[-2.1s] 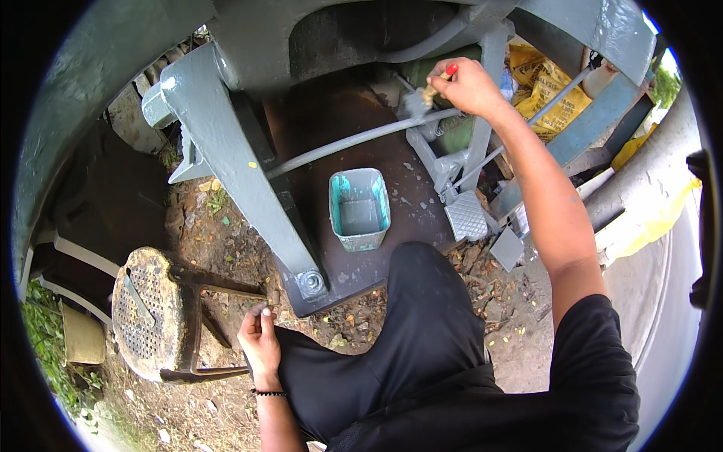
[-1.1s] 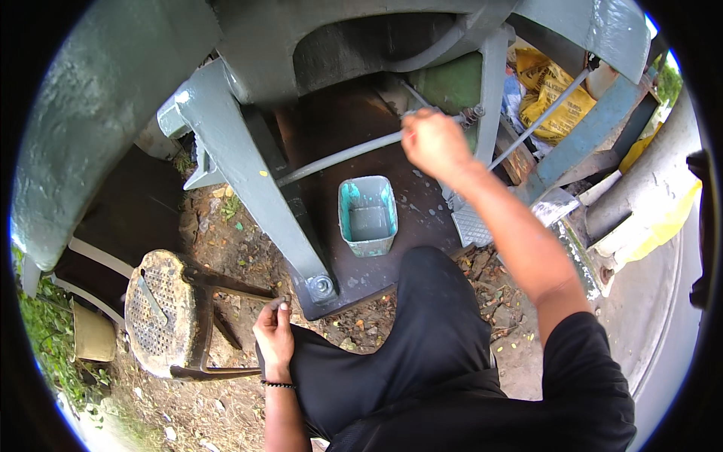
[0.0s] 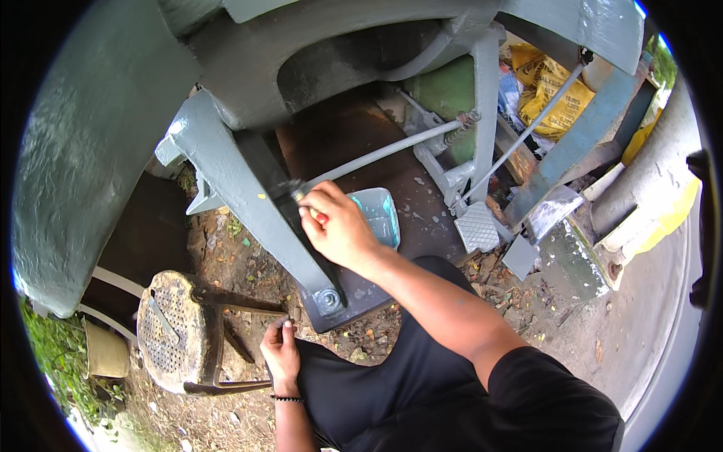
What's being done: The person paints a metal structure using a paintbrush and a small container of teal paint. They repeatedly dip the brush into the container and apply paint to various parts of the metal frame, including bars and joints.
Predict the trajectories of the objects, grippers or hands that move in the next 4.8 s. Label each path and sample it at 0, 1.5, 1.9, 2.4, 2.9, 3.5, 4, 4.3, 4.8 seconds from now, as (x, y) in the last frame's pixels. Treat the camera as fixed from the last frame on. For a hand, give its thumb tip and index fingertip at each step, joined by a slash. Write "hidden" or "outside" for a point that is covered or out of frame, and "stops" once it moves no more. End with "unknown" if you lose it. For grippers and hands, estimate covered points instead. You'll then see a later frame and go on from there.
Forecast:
paintbrush with red-tipped wooden handle: (303, 199) (341, 178) (458, 110) (425, 97) stops
left hand: (287, 322)/(288, 318) (282, 323)/(284, 318) (286, 321)/(287, 316) (284, 349)/(285, 344) (290, 347)/(292, 344) (285, 349)/(286, 345) (286, 345)/(287, 341) stops
right hand: (310, 208)/(311, 202) (352, 173)/(349, 166) (463, 107)/(462, 103) (421, 97)/(423, 99) (422, 104)/(423, 102) (423, 99)/(423, 97) (423, 100)/(423, 100) stops

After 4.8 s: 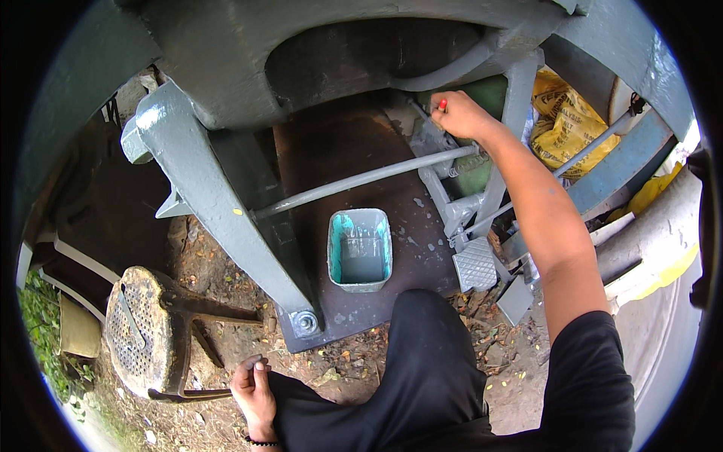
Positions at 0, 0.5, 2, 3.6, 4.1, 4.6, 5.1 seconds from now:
paintbrush with red-tipped wooden handle: (438, 111) (440, 118) (409, 114) (429, 245) (364, 243) (359, 240) (402, 232)
right hand: (436, 119)/(436, 119) (441, 120)/(440, 121) (416, 126)/(419, 124) (435, 266)/(433, 249) (360, 234)/(368, 238) (357, 230)/(363, 231) (428, 214)/(423, 220)

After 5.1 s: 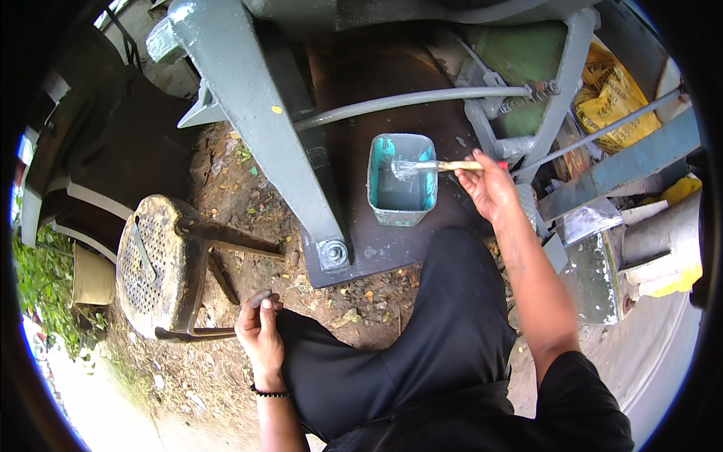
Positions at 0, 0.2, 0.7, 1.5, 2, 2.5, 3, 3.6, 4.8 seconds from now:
paintbrush with red-tipped wooden handle: (445, 166) (450, 171) (450, 180) (492, 150) (543, 82) (485, 49) (484, 60) stops
left hand: (267, 301)/(269, 292) (272, 297)/(274, 289) (270, 294)/(273, 287) (272, 293)/(275, 286) (271, 297)/(274, 286) (270, 308)/(273, 298) (267, 321)/(269, 309) unknown
right hand: (474, 151)/(467, 157) (480, 164)/(470, 168) (470, 182)/(468, 174) (515, 144)/(509, 144) (584, 86)/(568, 86) (468, 35)/(485, 39) (470, 57)/(487, 61) (470, 51)/(488, 58) (475, 55)/(479, 57)

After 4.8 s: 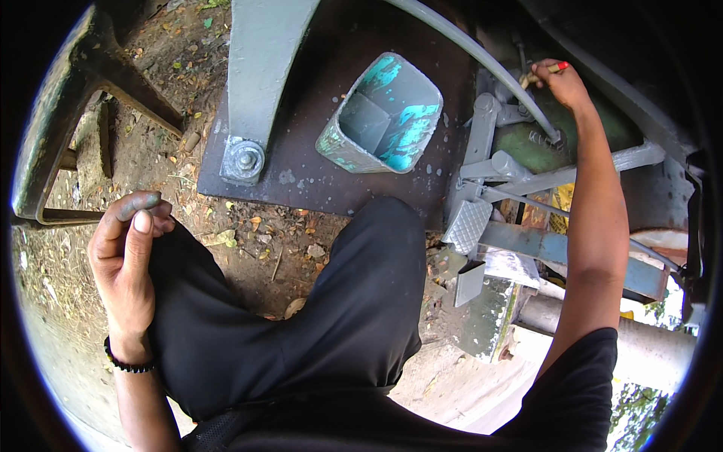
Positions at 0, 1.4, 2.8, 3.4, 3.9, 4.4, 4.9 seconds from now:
paintbrush with red-tipped wooden handle: (531, 78) (524, 69) (520, 66) (515, 88) (506, 82) (534, 54) (512, 201)
right hand: (530, 70)/(528, 74) (518, 59)/(521, 60) (513, 64)/(517, 67) (504, 72)/(509, 73) (494, 72)/(487, 64) (529, 50)/(536, 51) (512, 218)/(517, 198)

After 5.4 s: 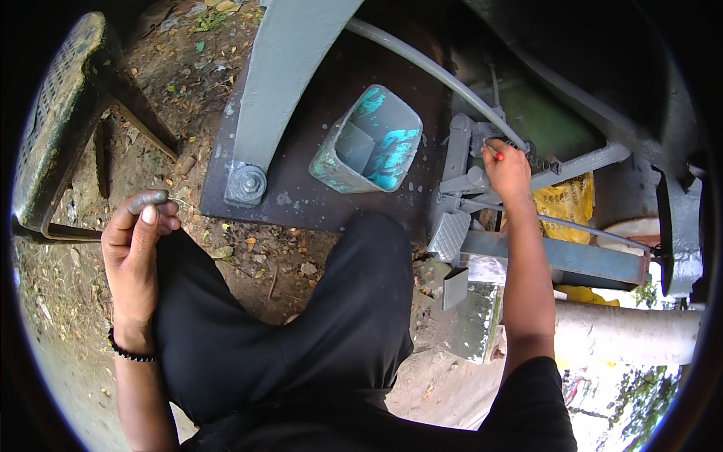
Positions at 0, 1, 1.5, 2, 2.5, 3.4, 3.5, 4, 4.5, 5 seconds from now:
paintbrush with red-tipped wooden handle: (491, 153) (492, 157) (492, 148) (493, 145) (486, 142) (476, 153) (478, 153) (479, 136) (465, 141) (463, 144)
left hand: (146, 211)/(160, 195) (149, 210)/(162, 194) (154, 205)/(168, 189) (153, 211)/(167, 193) (156, 205)/(170, 188) (151, 202)/(166, 186) (150, 203)/(165, 186) (149, 199)/(163, 184) (150, 205)/(166, 188) (172, 209)/(179, 194)
right hand: (485, 150)/(489, 144) (487, 153)/(490, 147) (486, 144)/(490, 136) (487, 142)/(491, 131) (486, 138)/(488, 130) (481, 133)/(488, 138) (483, 131)/(491, 137) (472, 132)/(476, 130) (459, 138)/(463, 134) (458, 136)/(464, 134)

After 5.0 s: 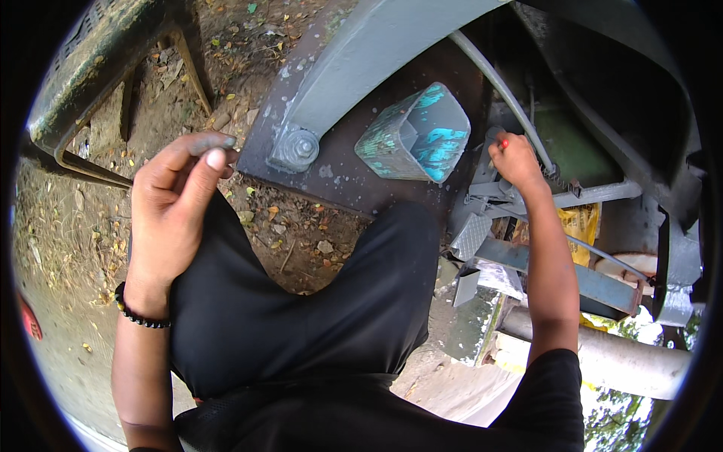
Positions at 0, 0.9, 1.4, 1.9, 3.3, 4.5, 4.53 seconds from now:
paintbrush with red-tipped wooden handle: (496, 155) (478, 144) hidden hidden (475, 165) (490, 176) (490, 175)
left hand: (222, 155)/(230, 142) (323, 229)/(304, 220) (339, 216)/(339, 203) (323, 222)/(321, 208) (318, 250)/(301, 236) (318, 241)/(307, 224) (318, 241)/(308, 224)
right hand: (493, 146)/(498, 146) (474, 138)/(479, 135) unknown

